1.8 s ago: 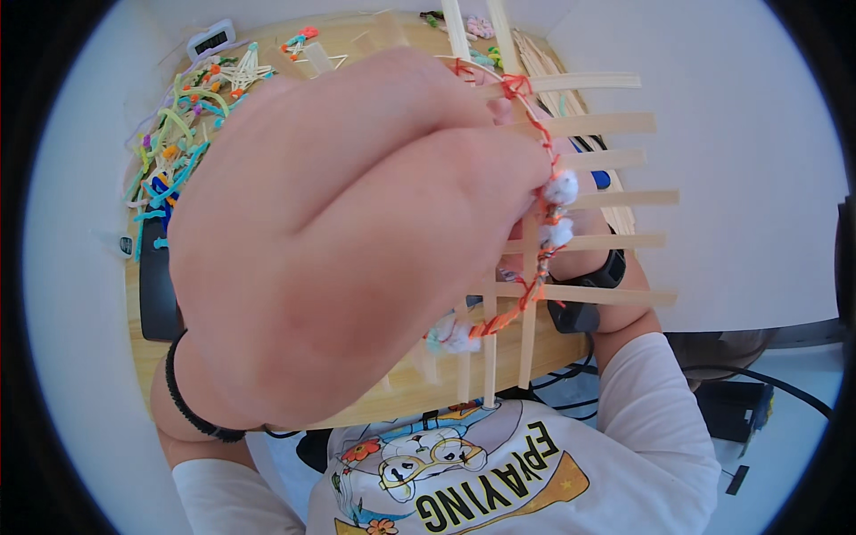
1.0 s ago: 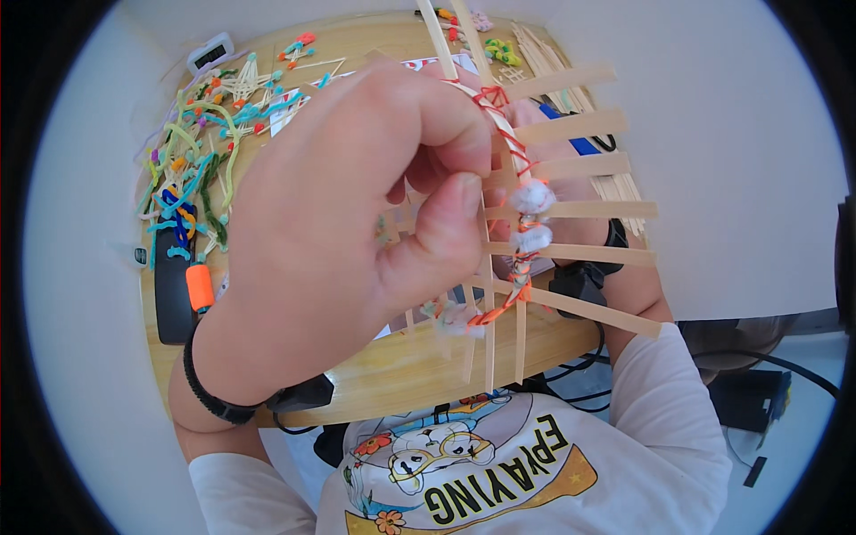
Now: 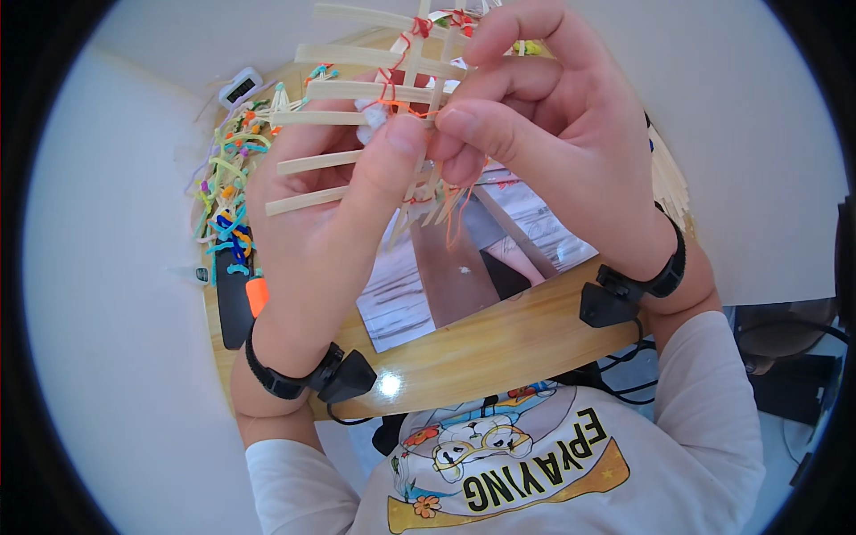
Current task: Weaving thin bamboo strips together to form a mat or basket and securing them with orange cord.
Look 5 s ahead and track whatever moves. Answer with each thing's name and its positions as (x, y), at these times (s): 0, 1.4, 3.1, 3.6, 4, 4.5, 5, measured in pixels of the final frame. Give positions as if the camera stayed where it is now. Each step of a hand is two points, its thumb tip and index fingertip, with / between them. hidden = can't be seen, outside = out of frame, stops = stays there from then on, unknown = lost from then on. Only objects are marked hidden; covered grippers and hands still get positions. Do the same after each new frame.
woven bamboo mat: (417, 114) (443, 273) (452, 278) (452, 279) (451, 281) (381, 219) (369, 212)
pink-handled thread snips: (498, 175) (513, 122) (457, 240) (470, 245) (483, 260) (553, 252) (501, 266)
length of orange cord: (455, 207) (430, 295) (444, 298) (445, 298) (446, 300) (416, 247) (439, 254)
left hand: (411, 120)/(396, 82) (410, 243)/(423, 241) (409, 267)/(427, 241) (412, 266)/(428, 245) (416, 264)/(430, 251) (294, 220)/(322, 192) (272, 223)/(298, 199)
right hand: (473, 116)/(462, 51) (529, 132)/(519, 119) (493, 236)/(443, 236) (506, 249)/(460, 236) (474, 265)/(464, 248) (489, 275)/(484, 246) (459, 302)/(447, 286)

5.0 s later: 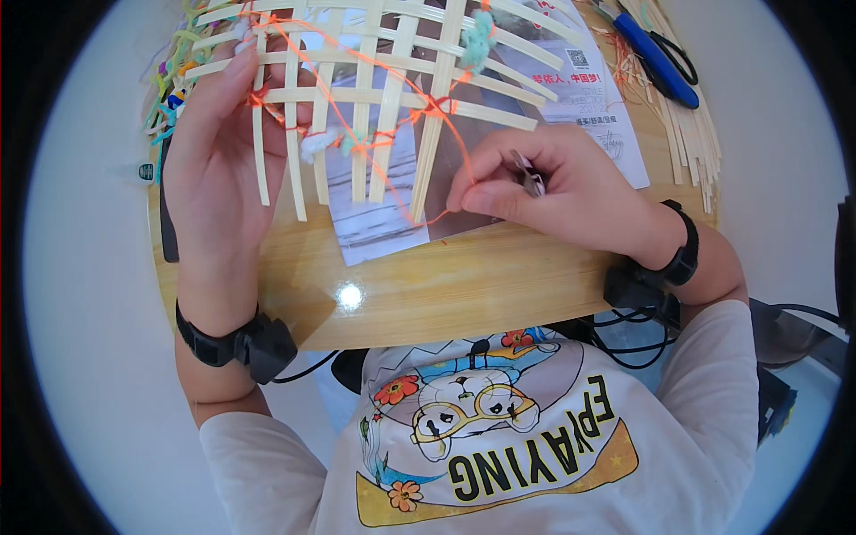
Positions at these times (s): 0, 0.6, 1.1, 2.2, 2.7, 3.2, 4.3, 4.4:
woven bamboo mat: (368, 64) (433, 103) (398, 81) (385, 54) (399, 62) (395, 53) (380, 68) (374, 66)
pink-handled thread snips: (528, 174) (708, 124) (653, 148) (656, 43) (544, 182) (543, 183) (593, 214) (660, 142)
length of orange cord: (455, 140) (553, 145) (522, 124) (468, 101) (461, 131) (454, 121) (484, 144) (491, 98)
left hand: (220, 71)/(266, 39) (353, 94)/(372, 77) (299, 65)/(330, 61) (283, 60)/(321, 53) (290, 66)/(331, 58) (285, 61)/(333, 52) (277, 65)/(319, 55) (268, 61)/(304, 49)
right hand: (472, 209)/(457, 186) (614, 152)/(577, 149) (561, 172)/(542, 174) (597, 46)/outside (545, 148)/(499, 129) (544, 147)/(487, 120) (530, 176)/(524, 146) (572, 112)/(561, 87)

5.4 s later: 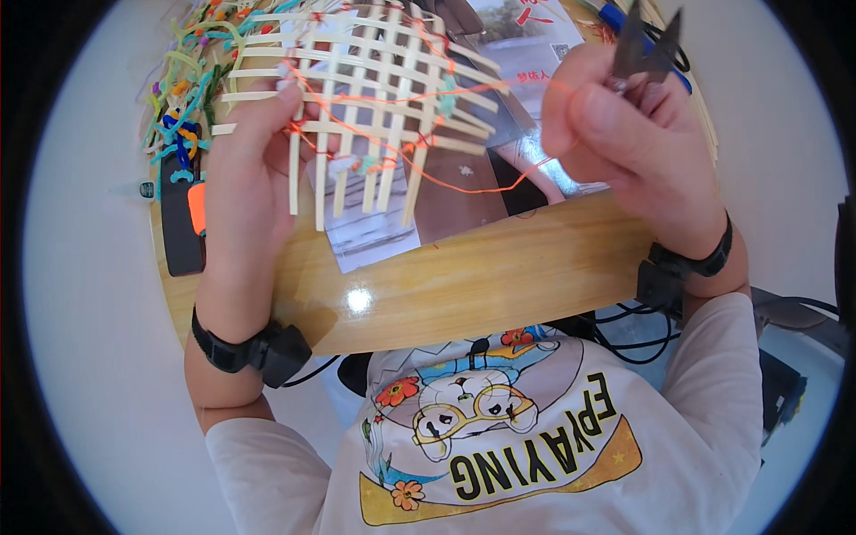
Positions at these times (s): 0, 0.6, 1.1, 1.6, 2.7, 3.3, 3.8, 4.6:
woven bamboo mat: (372, 88) (452, 153) (459, 167) (461, 167) (459, 161) (466, 124) (432, 92) (443, 168)
pink-handled thread snips: (637, 70) (527, 98) (481, 141) (488, 134) (517, 147) (736, 189) (648, 161) (459, 182)
length of orange cord: (515, 114) (465, 173) (449, 195) (451, 195) (452, 191) (441, 181) (430, 170) (446, 252)
left hand: (286, 90)/(304, 72) (393, 143)/(404, 110) (413, 171)/(402, 109) (416, 174)/(406, 111) (408, 192)/(391, 111) (375, 216)/(373, 139) (350, 163)/(331, 85) (376, 140)/(387, 91)
right hand: (563, 100)/(555, 143) (542, 99)/(534, 58) (535, 153)/(478, 120) (555, 145)/(496, 115) (555, 162)/(514, 123) (624, 206)/(619, 94) (570, 187)/(556, 108) (478, 131)/(412, 115)

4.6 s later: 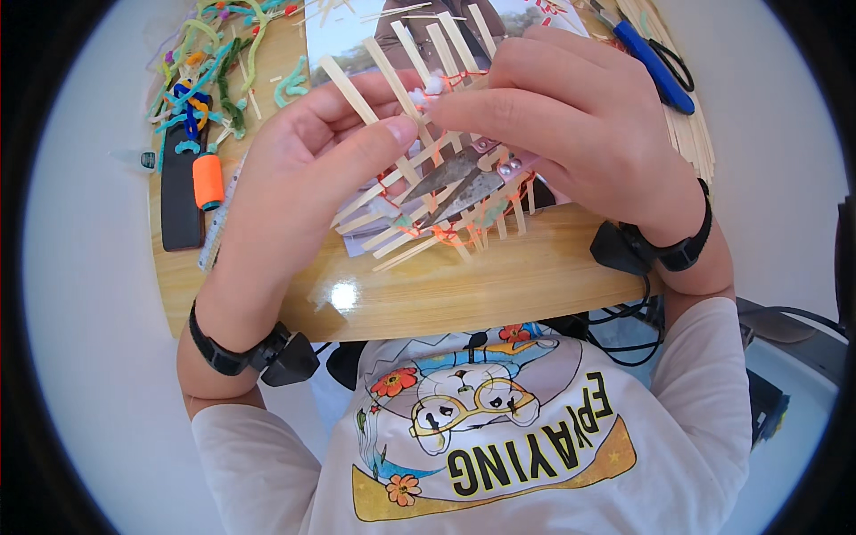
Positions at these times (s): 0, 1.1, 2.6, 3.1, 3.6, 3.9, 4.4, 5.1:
woven bamboo mat: (461, 158) (442, 105) (416, 91) (432, 109) (454, 118) stops
pink-handled thread snips: (481, 171) (572, 24) hidden hidden hidden (520, 47) (438, 81) (534, 36)
length of orange cord: (461, 238) (459, 121) hidden hidden (687, 71) (602, 71) (421, 111) (458, 62)
left hand: (407, 121)/(415, 78) (333, 62)/(353, 48) (344, 66)/(350, 61) (365, 75)/(374, 72) (367, 81)/(369, 67) (368, 82)/(361, 39) (401, 118)/(411, 89) (385, 98)/(379, 88)
right hand: (502, 126)/(445, 102) (537, 35)/(537, 38) unknown

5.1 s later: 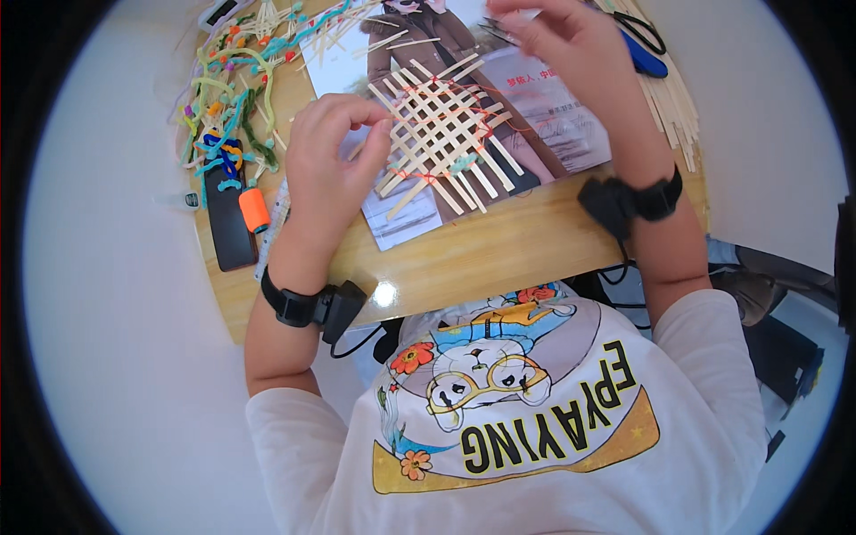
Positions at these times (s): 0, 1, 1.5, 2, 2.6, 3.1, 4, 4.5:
left hand: (385, 125)/(379, 119) (351, 117)/(341, 115) (380, 118)/(367, 117) (379, 90)/(386, 100) (406, 100)/(419, 93) (393, 103)/(416, 95) (377, 92)/(412, 89) (338, 79)/(418, 85)
right hand: (506, 31)/(499, 14) (451, 84)/(444, 80) (439, 103)/(442, 96) (450, 102)/(446, 95) (448, 84)/(447, 70) (454, 88)/(448, 77) stops

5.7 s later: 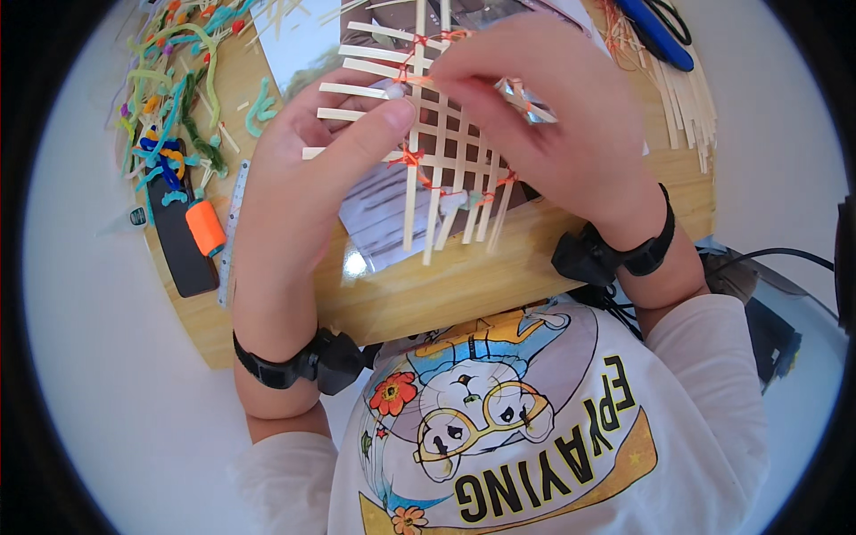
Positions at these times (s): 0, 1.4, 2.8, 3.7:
length of orange cord: (421, 82) (451, 61) (442, 33) (437, 32)
right hand: (462, 92)/(449, 77) (501, 45)/outside (514, 89)/(470, 52) (516, 93)/(474, 60)

